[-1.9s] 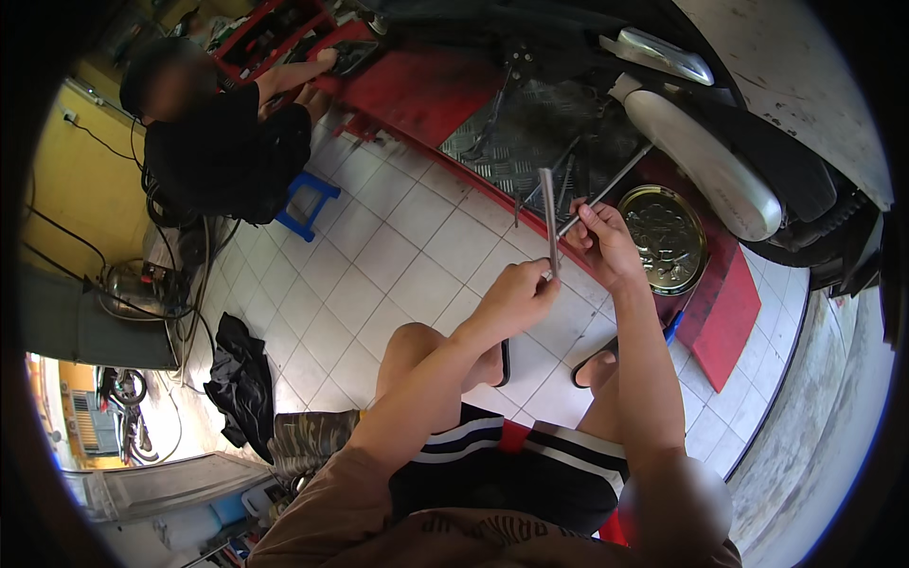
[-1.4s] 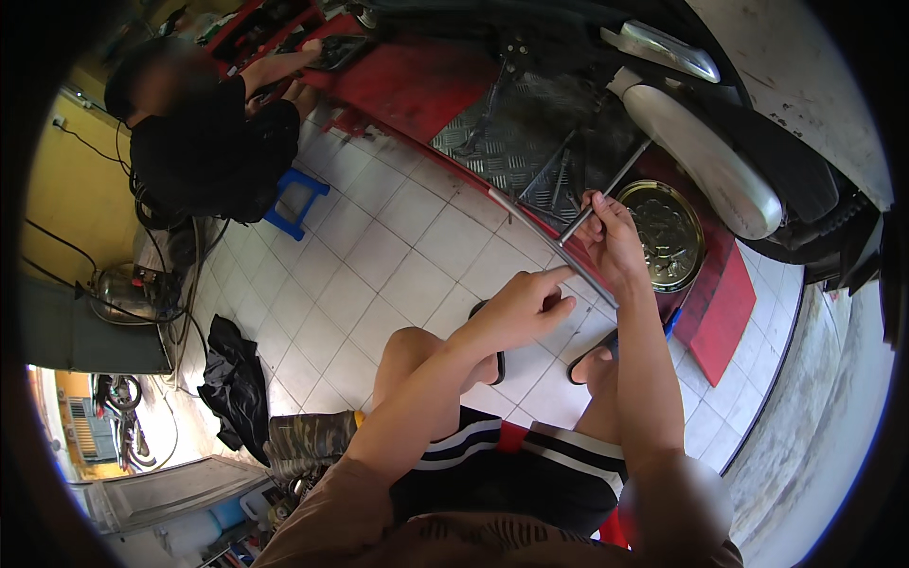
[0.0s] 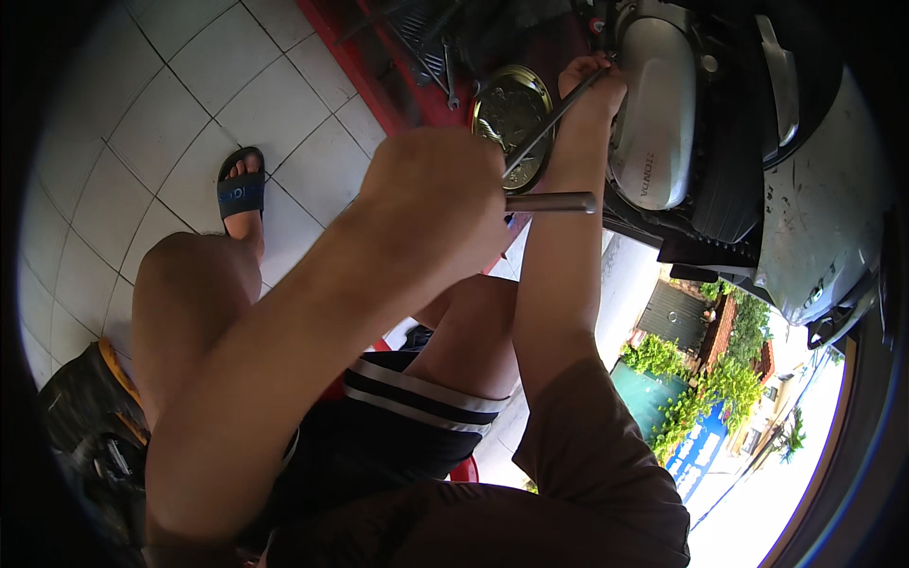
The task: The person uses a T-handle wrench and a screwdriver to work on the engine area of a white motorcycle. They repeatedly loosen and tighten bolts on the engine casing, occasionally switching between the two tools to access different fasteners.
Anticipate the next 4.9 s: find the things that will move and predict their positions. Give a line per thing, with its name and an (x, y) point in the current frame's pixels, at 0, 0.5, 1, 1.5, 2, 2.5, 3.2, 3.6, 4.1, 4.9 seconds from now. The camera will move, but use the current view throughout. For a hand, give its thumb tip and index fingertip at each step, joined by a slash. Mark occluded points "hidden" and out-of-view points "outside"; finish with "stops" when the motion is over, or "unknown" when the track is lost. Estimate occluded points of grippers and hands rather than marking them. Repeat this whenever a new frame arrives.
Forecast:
steel T-handle wrench: (537, 133) (473, 177) (514, 227) (546, 182) (549, 183) (558, 183) (527, 146) (552, 136) (597, 180) (612, 198)
left hand: (478, 203)/(453, 194) (421, 243)/(406, 225) (486, 330)/(467, 332) (498, 255)/(483, 256) (534, 246)/(493, 251) (542, 240)/(493, 245) (431, 120)/(421, 140) (449, 167)/(444, 126) (587, 235)/(542, 222) (581, 283)/(572, 235)
right hand: (612, 61)/(609, 55) (513, 139)/(503, 133) (542, 130)/(527, 124) (600, 121)/(599, 108) (599, 115)/(598, 109) (569, 153)/(541, 150) (506, 159)/(493, 161) (517, 147)/(506, 152) (549, 166)/(526, 171) (594, 164)/(575, 177)

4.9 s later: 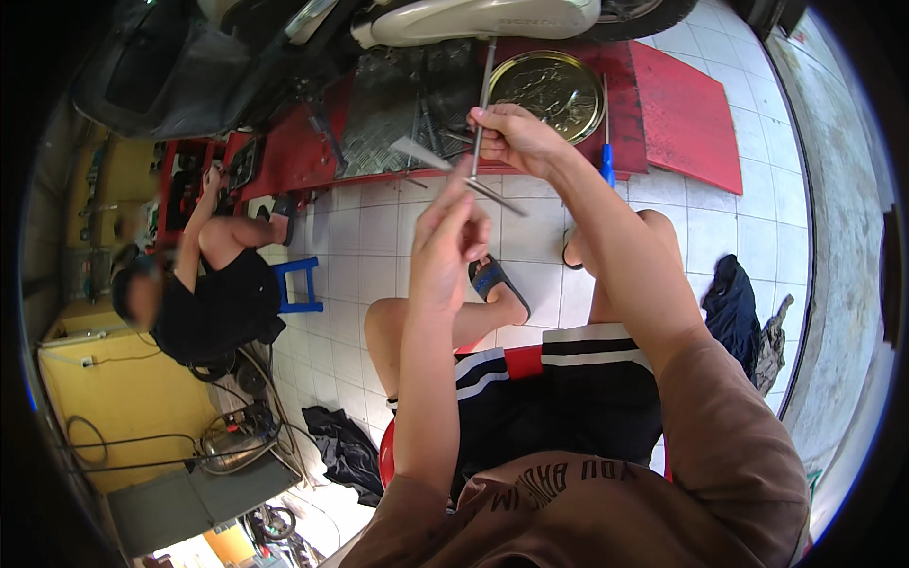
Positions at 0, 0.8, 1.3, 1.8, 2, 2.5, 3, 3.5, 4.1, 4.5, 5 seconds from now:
left hand: (468, 193)/(475, 167) (496, 159)/(524, 151) (513, 214)/(468, 171) (515, 224)/(469, 198) (505, 223)/(468, 177) (482, 210)/(453, 182) (498, 216)/(473, 189) (512, 200)/(478, 157) (512, 209)/(466, 175) (484, 199)/(439, 182) (542, 206)/(488, 189)
right hand: (471, 107)/(476, 127) (453, 150)/(460, 175) (465, 132)/(463, 154) (466, 129)/(467, 151) (468, 123)/(468, 142) (467, 124)/(466, 140) (470, 118)/(468, 132) (479, 110)/(476, 124) (486, 98)/(482, 110) (478, 96)/(473, 110) (485, 89)/(478, 100)

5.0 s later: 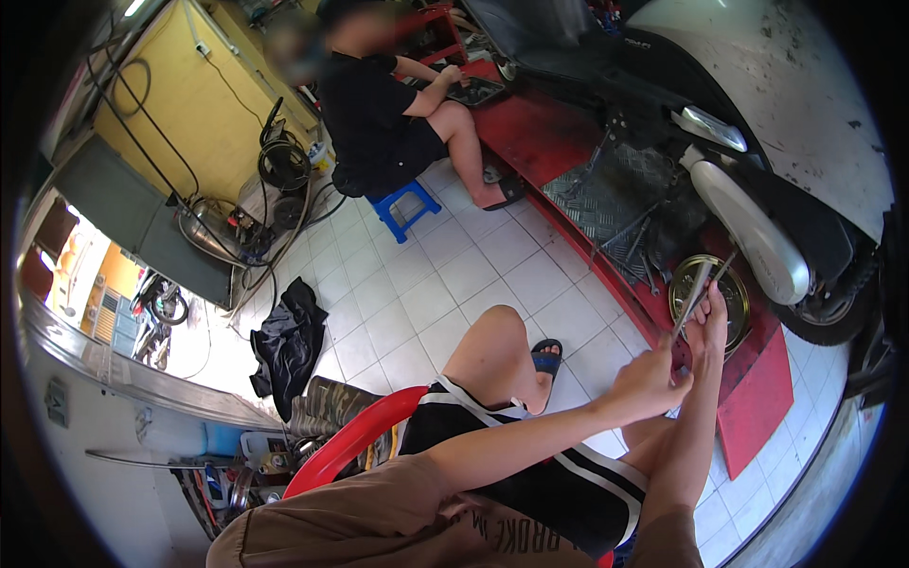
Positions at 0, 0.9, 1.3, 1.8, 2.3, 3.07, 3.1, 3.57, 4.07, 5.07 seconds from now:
steel T-handle wrench: (700, 298) (689, 292) (701, 290) (701, 293) (697, 292) (672, 347) (674, 345) (702, 314) (693, 364) (682, 379)
left hand: (687, 377)/(665, 334) (689, 362)/(681, 360) (683, 371)/(686, 325) (663, 386)/(661, 333) (659, 347)/(656, 353) (670, 316)/(676, 333) (671, 316)/(677, 333) (659, 332)/(658, 347) (659, 406)/(643, 416) (648, 422)/(634, 426)
right hand: (715, 279)/(705, 280) (690, 293)/(679, 299) (691, 291)/(681, 300) (696, 287)/(686, 300) (696, 284)/(688, 298) (720, 252)/(710, 257) (726, 245)/(716, 250) (752, 244)/(745, 244) (731, 306)/(725, 308) (718, 319)/(714, 321)

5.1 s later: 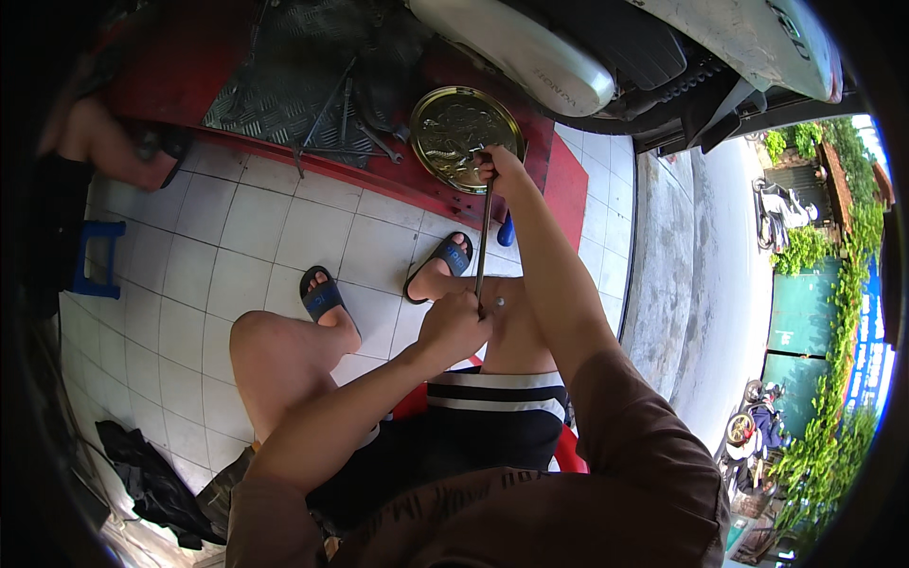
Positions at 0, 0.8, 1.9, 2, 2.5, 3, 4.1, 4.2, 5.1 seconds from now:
steel T-handle wrench: (484, 234) (482, 222) (502, 198) (518, 199) (552, 211) (546, 183) (491, 204) (480, 199) (486, 166)
left hand: (490, 310)/(475, 319) (470, 289)/(454, 291) (481, 251)/(470, 276) (495, 253)/(484, 277) (534, 270)/(526, 288) (518, 288)/(506, 264) (507, 263)/(494, 265) (499, 253)/(489, 258) (487, 248)/(475, 233)
right hand: (482, 147)/(479, 153) (471, 163)/(469, 172) (524, 131)/(520, 134) (546, 134)/(542, 136) (549, 207)/(531, 202) (541, 180)/(523, 166) (492, 179)/(476, 183) (482, 173)/(471, 179) (479, 155)/(480, 152)

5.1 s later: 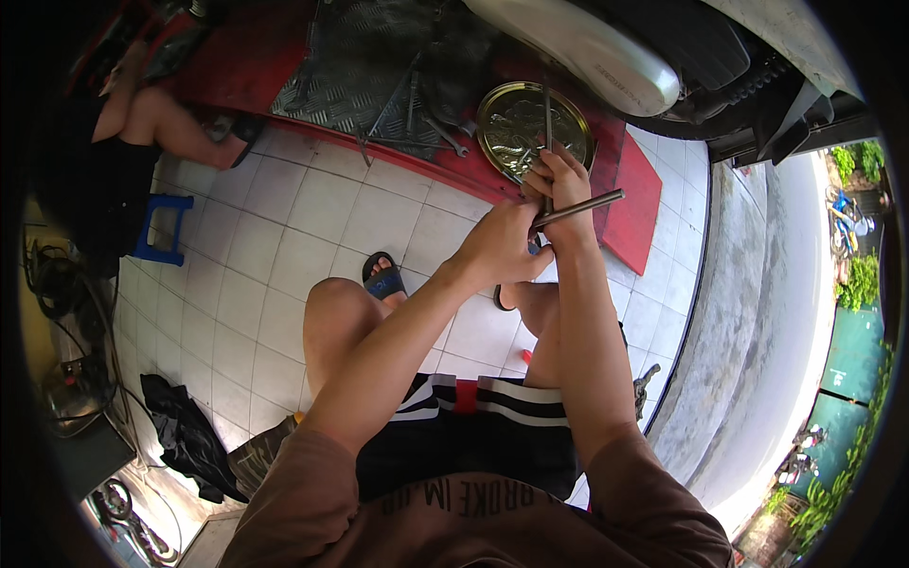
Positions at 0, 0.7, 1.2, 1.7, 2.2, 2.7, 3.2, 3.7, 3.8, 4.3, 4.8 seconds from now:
steel T-handle wrench: (548, 163) (562, 188) (563, 194) (577, 189) (569, 185) (559, 198) (541, 199) (516, 145) (520, 121) (475, 155) (478, 176)
left hand: (545, 248)/(534, 231) (552, 248)/(542, 238) (549, 246)/(542, 235) (546, 247)/(544, 233) (538, 255)/(534, 247) (541, 263)/(525, 260) (542, 260)/(531, 260) (535, 269)/(537, 263) (537, 264)/(537, 255) (523, 270)/(511, 245) (532, 274)/(524, 255)
right hand: (543, 152)/(544, 149) (552, 163)/(556, 173) (562, 162)/(558, 172) (585, 165)/(583, 175) (586, 159)/(563, 166) (574, 161)/(534, 169) (544, 165)/(517, 181) (517, 172)/(537, 202) (518, 165)/(542, 203) (483, 188)/(493, 216) (485, 195)/(498, 217)

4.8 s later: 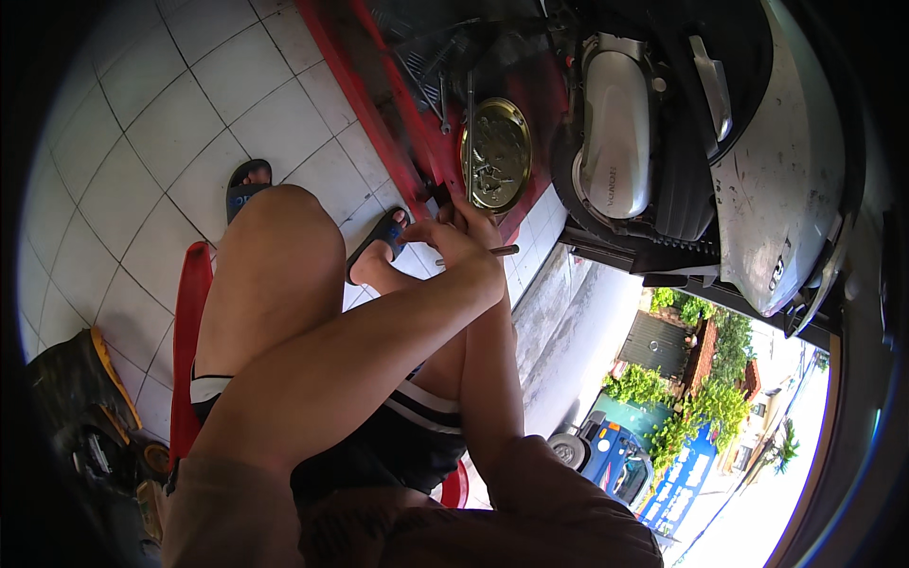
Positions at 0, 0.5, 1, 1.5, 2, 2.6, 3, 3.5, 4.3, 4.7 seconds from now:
steel T-handle wrench: (470, 168) (518, 238) (536, 240) (525, 236) (530, 237) (519, 213) (512, 210) (509, 211) (506, 216) (531, 226)
blue-handled screwdriver: (495, 255) (495, 255) (495, 255) (495, 255) (489, 231) (526, 167) (541, 164) (544, 172) (541, 175) (540, 185)
left hand: (457, 278)/(449, 254) (448, 306)/(442, 290) (447, 300)/(430, 284) (444, 280)/(429, 272) (465, 243)/(451, 250) (477, 170)/(462, 190) (502, 172)/(488, 189) (510, 178)/(493, 195) (509, 178)/(492, 196) (506, 194)/(489, 210)
right hand: (461, 187)/(462, 214) (521, 210)/(519, 222) (518, 248)/(513, 262) (493, 242)/(487, 257) (498, 248)/(493, 250) (474, 231)/(479, 228) (477, 228)/(477, 228) (476, 228)/(477, 229) (471, 233)/(470, 236) (523, 201)/(511, 205)

